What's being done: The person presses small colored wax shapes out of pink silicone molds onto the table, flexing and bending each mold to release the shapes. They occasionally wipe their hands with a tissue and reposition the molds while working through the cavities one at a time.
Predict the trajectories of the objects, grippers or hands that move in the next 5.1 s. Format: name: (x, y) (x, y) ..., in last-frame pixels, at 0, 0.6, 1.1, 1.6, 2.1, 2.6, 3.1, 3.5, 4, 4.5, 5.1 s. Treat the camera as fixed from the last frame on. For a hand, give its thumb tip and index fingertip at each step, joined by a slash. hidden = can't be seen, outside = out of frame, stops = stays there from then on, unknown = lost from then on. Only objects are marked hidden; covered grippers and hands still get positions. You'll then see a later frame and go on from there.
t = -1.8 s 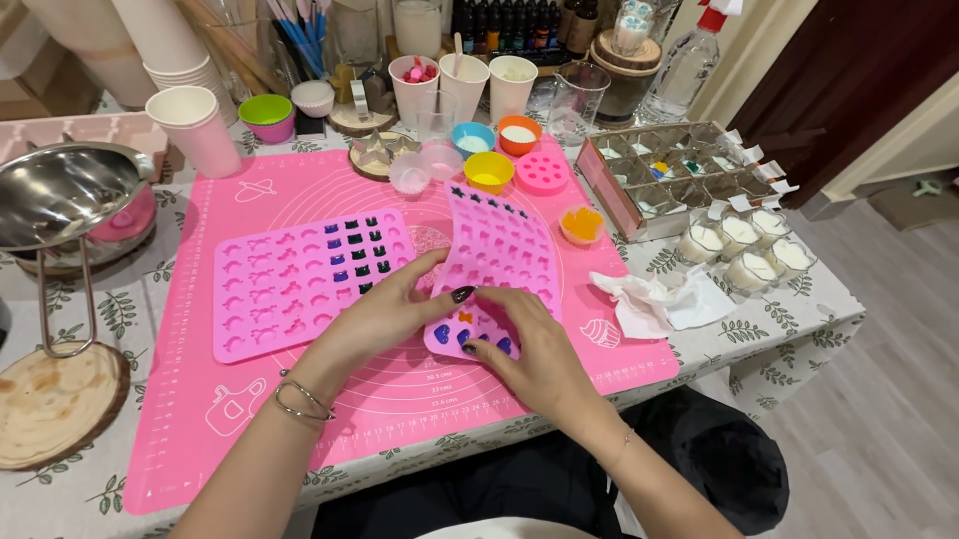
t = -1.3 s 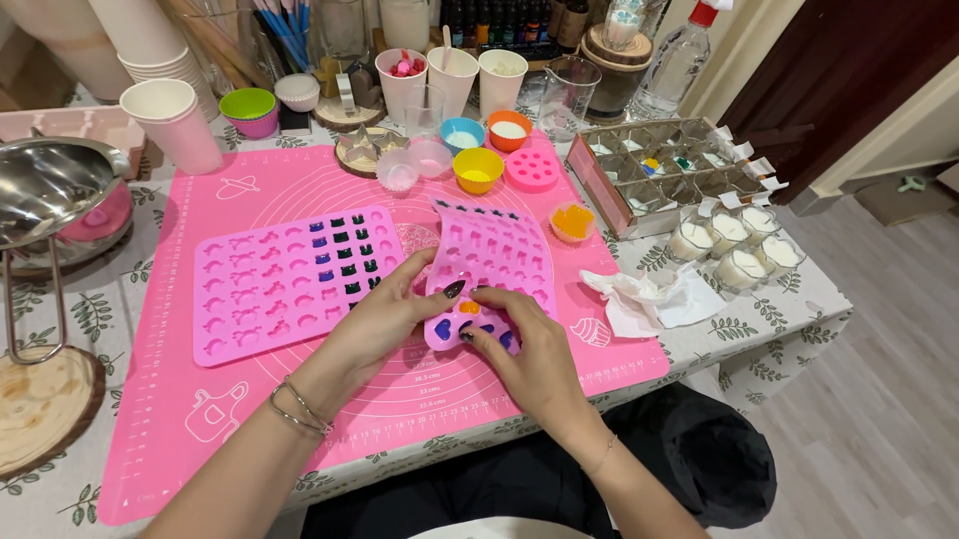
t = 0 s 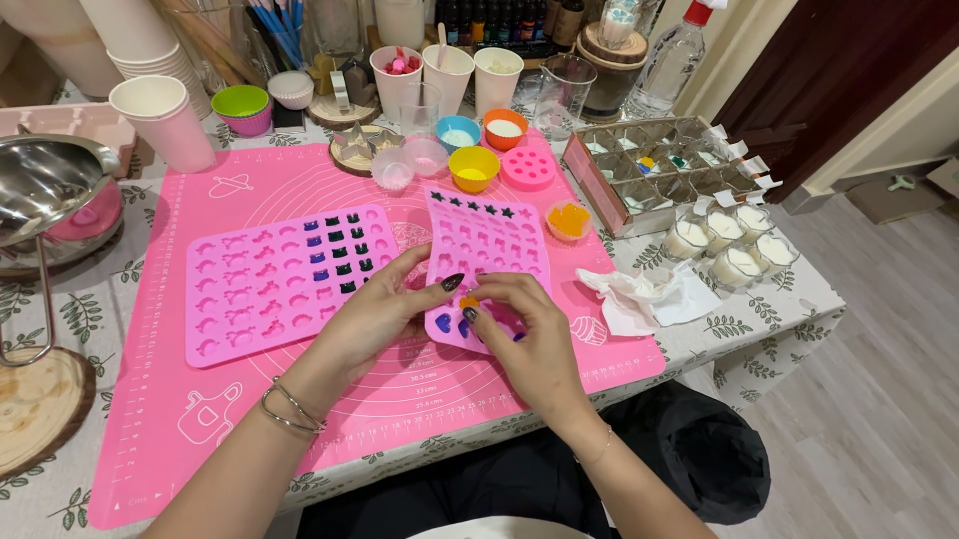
left hand: (450, 287)/(451, 249) (447, 292)/(444, 251) (441, 286)/(421, 266) (424, 267)/(412, 238) (450, 270)/(446, 245) (427, 245)/(425, 221) (474, 201)/(458, 161) (417, 187)/(392, 148) (492, 203)/(506, 150) (520, 196)/(532, 147) (537, 182)/(557, 116)
right hand: (476, 318)/(474, 294) (593, 206)/(587, 194) (569, 195)/(569, 194) (568, 195)/(573, 201) (568, 186)/(561, 204) (587, 183)/(576, 194) (570, 252)/(571, 177) (561, 252)/(545, 203) stops

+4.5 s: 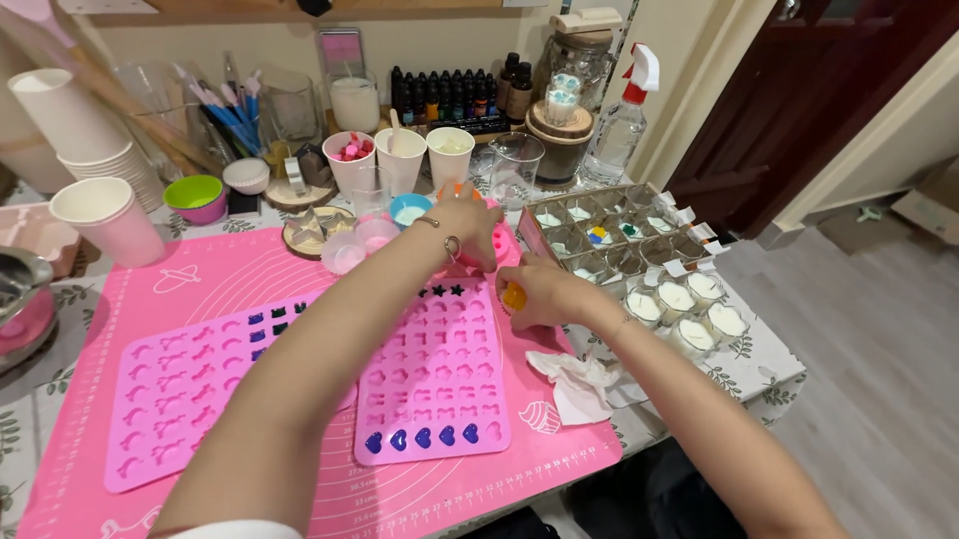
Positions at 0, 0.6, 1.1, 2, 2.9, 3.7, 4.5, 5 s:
small clear cup of orange wax shapes: (514, 296) (516, 298) (526, 314) stops
white tissue: (577, 383) (577, 383) (561, 380) (393, 275) (299, 320) (267, 344) (330, 431) (333, 452)
left hand: (482, 270)/(493, 218) (495, 259)/(512, 192) (340, 206)/(448, 237) (80, 356)/(331, 278) (140, 413)/(327, 300) (267, 350)/(306, 311) (271, 384)/(296, 359) (271, 456)/(270, 404)
right hand: (518, 330)/(502, 288) (519, 328)/(506, 284) (581, 393)/(571, 367) (423, 282)/(404, 260) (359, 347)/(354, 310) (290, 355)/(275, 307) (401, 331)/(377, 309) (397, 380)/(386, 356)

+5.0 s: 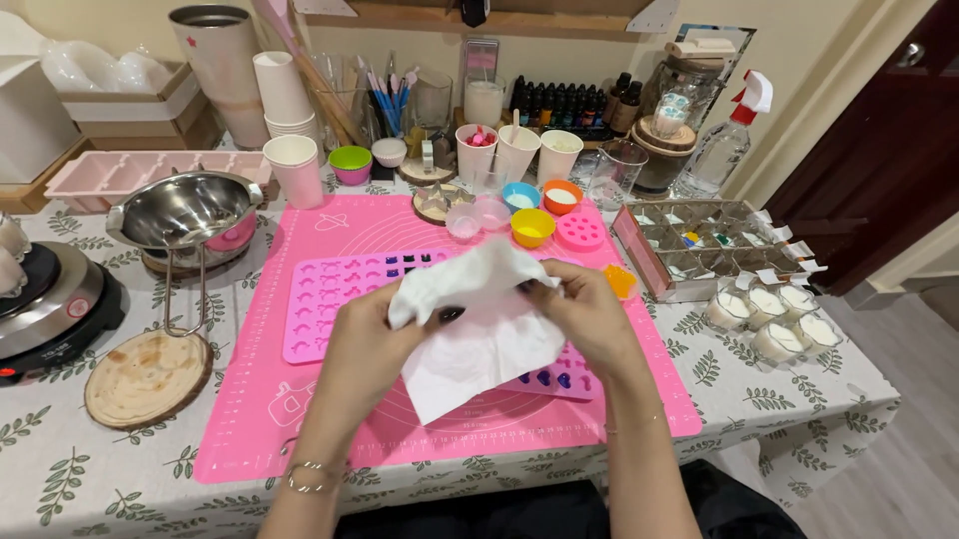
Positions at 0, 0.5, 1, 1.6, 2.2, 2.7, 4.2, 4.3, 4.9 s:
white tissue: (478, 326) (472, 330) (519, 249) (462, 255) (352, 296) (373, 251) (415, 209) stops
left hand: (439, 317)/(439, 285) (441, 302)/(451, 279) (436, 279)/(423, 255) (382, 297)/(413, 250) (340, 287)/(330, 236) (382, 288)/(377, 252) (427, 298)/(411, 223) (427, 294)/(413, 223) (435, 291)/(422, 226)
right hand: (524, 291)/(514, 276) (498, 286)/(476, 270) (535, 257)/(530, 243) (485, 280)/(477, 264) (416, 326)/(395, 300) (420, 317)/(404, 280) (455, 262)/(434, 243) (457, 268)/(437, 250) (451, 276)/(432, 252)

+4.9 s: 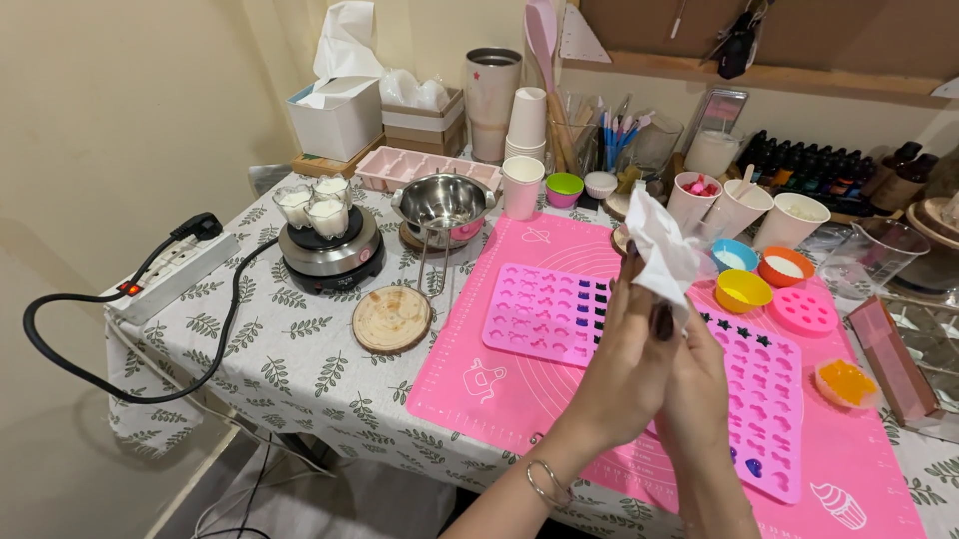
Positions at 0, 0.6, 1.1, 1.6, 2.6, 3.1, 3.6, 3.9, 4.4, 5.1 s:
white tissue: (661, 249) (652, 260) (676, 271) (641, 309) (662, 345) (688, 373) (811, 468) (946, 538) (938, 526) (938, 526)
left hand: (683, 323)/(662, 260) (668, 329)/(661, 279) (667, 340)/(664, 293) (643, 318)/(638, 253) (645, 338)/(635, 320) (643, 362)/(654, 342) (773, 449)/(762, 383) (788, 412)/(751, 335) (719, 324)/(706, 280) (620, 247)/(606, 222)
right hand: (662, 315)/(645, 287) (667, 326)/(656, 289) (669, 341)/(670, 295) (645, 361)/(633, 355) (668, 363)/(664, 336) (710, 380)/(700, 366) (905, 468)/(848, 439) outside (856, 430)/(852, 346) (834, 402)/(834, 377)

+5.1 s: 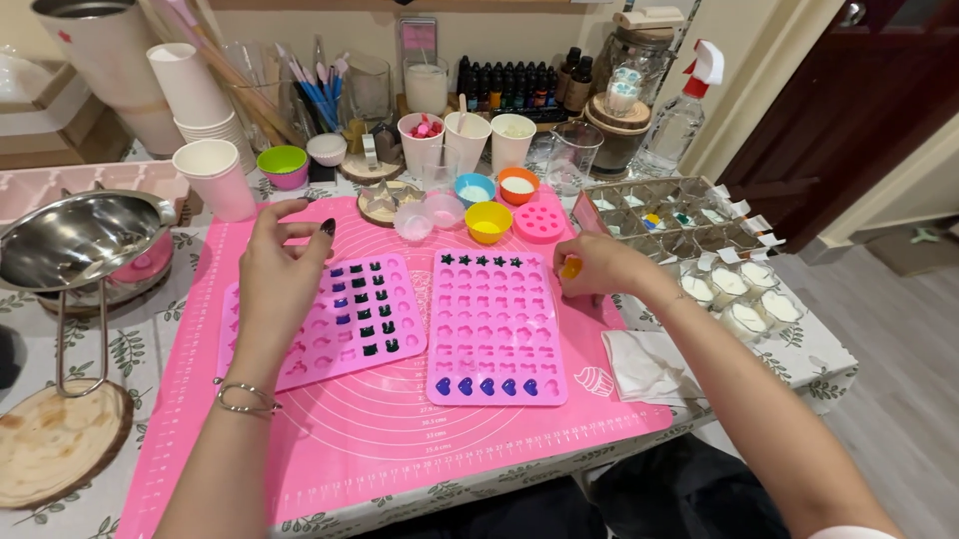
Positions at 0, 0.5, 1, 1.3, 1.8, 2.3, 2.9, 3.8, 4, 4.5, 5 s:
pink silicone mold with stars and blue hearts: (494, 325) (494, 325) (494, 325) (494, 325) (494, 325) (494, 325) (494, 325) (493, 304) (497, 307) (492, 314) (494, 317)
small clear cup of orange wax shapes: (571, 266) (573, 266) (452, 187) (327, 196) (340, 199) stops
dark green wax star: (515, 262) (515, 262) (515, 262) (515, 262) (515, 262) (515, 262) (515, 262) (491, 249) (489, 253) (490, 249) hidden
left hand: (326, 233)/(303, 207) (322, 236)/(298, 207) (252, 229)/(227, 209) (250, 234)/(216, 212) (257, 237)/(220, 216) (383, 263)/(382, 248) (388, 248)/(381, 222) (498, 268)/(478, 198) (497, 267)/(482, 211) (490, 264)/(479, 212) (489, 260)/(481, 226)
right hand: (568, 295)/(564, 272) (571, 292)/(564, 275) (449, 217)/(438, 197) (315, 212)/(312, 199) (310, 207)/(301, 172) (464, 240)/(469, 229) (541, 250)/(546, 250) (506, 232)/(504, 226) (506, 238)/(500, 232) (507, 238)/(489, 230) (511, 230)/(492, 217)

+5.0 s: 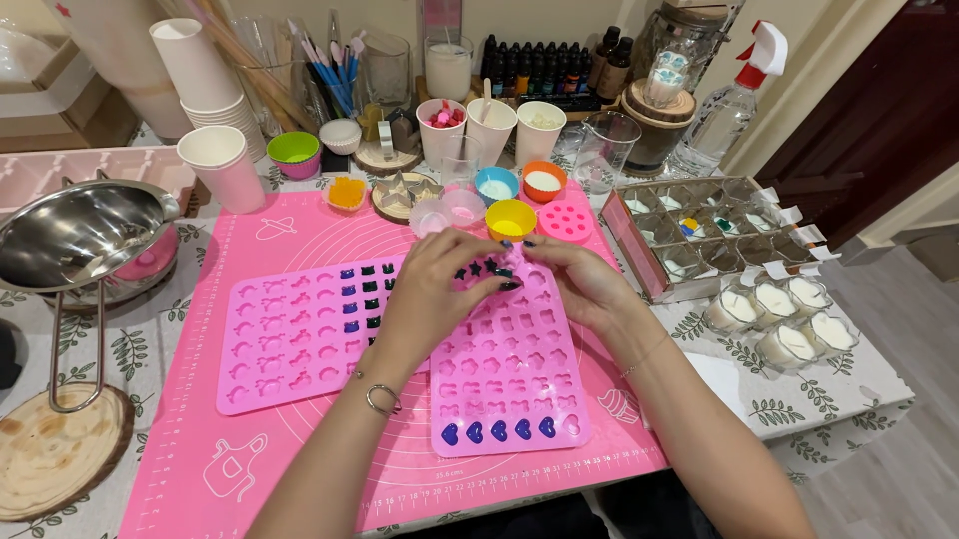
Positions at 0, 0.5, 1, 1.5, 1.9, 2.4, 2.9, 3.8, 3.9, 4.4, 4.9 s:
dark green wax star: hidden hidden hidden (435, 229) (430, 251) (432, 248) (470, 257) (596, 322) stops
small translucent plastic cup: (430, 219) (430, 219) (430, 219) (430, 219) (428, 244) (430, 242) (468, 246) (595, 313) stops
left hand: (504, 287)/(496, 248) (506, 282)/(494, 250) (433, 205)/(419, 186) (418, 213)/(401, 213) (403, 230)/(400, 231) (407, 237)/(402, 239) (443, 231)/(439, 236) (496, 310)/(489, 252) (502, 317)/(491, 249) (500, 314)/(484, 261) (511, 306)/(508, 245)
right hand: (529, 248)/(509, 231) (539, 247)/(526, 241) (540, 251)/(542, 239) (537, 255)/(537, 245) (533, 257)/(536, 248) (521, 261)/(517, 250) (522, 251)/(522, 232) (570, 263)/(557, 250) (547, 267)/(535, 255) (532, 274)/(519, 274) (529, 272)/(510, 262)

